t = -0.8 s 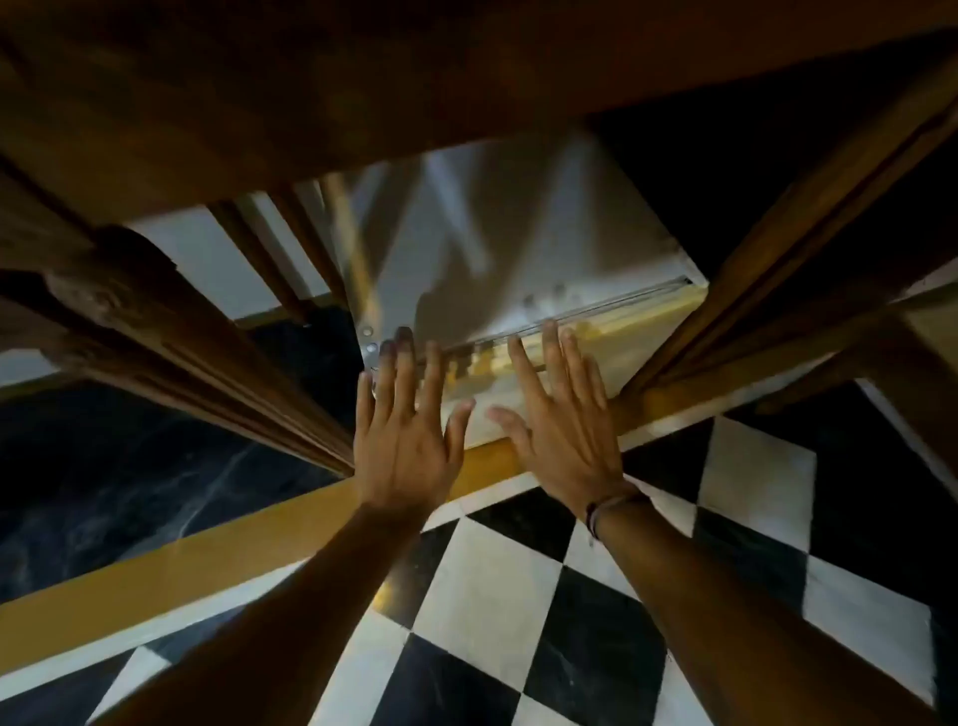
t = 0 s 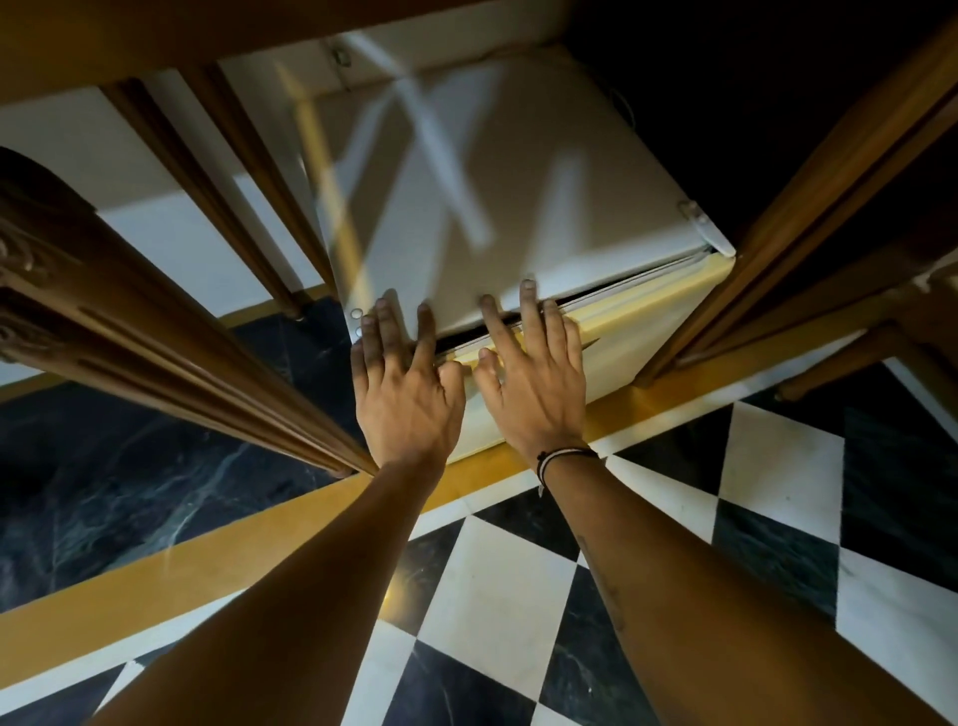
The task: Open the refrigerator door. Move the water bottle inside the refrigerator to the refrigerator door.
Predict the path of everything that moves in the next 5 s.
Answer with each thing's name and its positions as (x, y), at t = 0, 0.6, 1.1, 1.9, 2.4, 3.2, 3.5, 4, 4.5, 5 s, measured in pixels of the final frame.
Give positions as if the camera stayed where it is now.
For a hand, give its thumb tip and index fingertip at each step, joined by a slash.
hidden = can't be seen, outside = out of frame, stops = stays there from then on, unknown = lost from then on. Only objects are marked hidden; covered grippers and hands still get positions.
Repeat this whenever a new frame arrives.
white mini refrigerator door: (576, 352) (633, 466) (744, 514) (656, 579) stops
clear water bottle with pink cap: hidden hidden (650, 466) (650, 466) (633, 443) (632, 398) (622, 412) stops
clear water bottle with pink cap: hidden hidden (481, 314) (481, 314) (481, 314) (481, 314) (481, 314) (477, 308) (497, 344) (627, 462)
left hand: (441, 354)/(414, 297) (425, 358)/(394, 296) (428, 349)/(398, 299) (418, 351)/(384, 314) (417, 345)/(379, 313) (418, 347)/(376, 332) (413, 351)/(369, 315) (416, 358)/(378, 337) (418, 360)/(384, 346) (414, 350)/(375, 333)
right hand: (488, 354)/(496, 302) (675, 498)/(648, 432) (805, 521)/(791, 457) (653, 513)/(676, 498) (681, 501)/(667, 457) (661, 379)/(657, 358) (633, 386)/(634, 367) (475, 318)/(498, 313) (545, 351)/(553, 334) (658, 427)/(647, 409)

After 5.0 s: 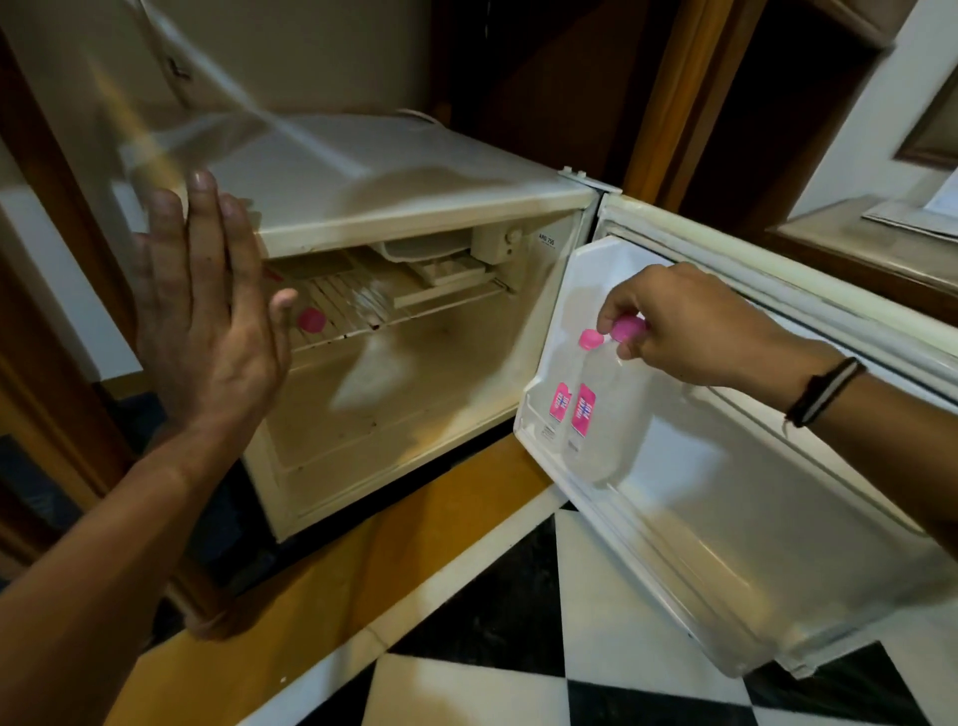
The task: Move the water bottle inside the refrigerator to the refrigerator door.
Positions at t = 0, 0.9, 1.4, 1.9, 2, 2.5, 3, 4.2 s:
clear water bottle with pink cap: (603, 404) (597, 424) (608, 413) stops
clear water bottle with pink cap: (301, 307) (301, 307) (301, 307) (317, 310) (356, 320) (582, 433) (649, 439) (663, 460)
left hand: (273, 281)/(202, 199) (277, 284)/(204, 198) (282, 287)/(209, 199) (290, 289)/(214, 206) (291, 288)/(223, 207) (279, 286)/(208, 207) (272, 290)/(203, 216) (272, 292)/(208, 222)
right hand: (624, 347)/(604, 331) (593, 367)/(591, 352) (310, 328)/(325, 288) (361, 338)/(364, 321) (401, 348)/(409, 327) (601, 377)/(588, 363) (654, 359)/(636, 347) (663, 381)/(655, 374)

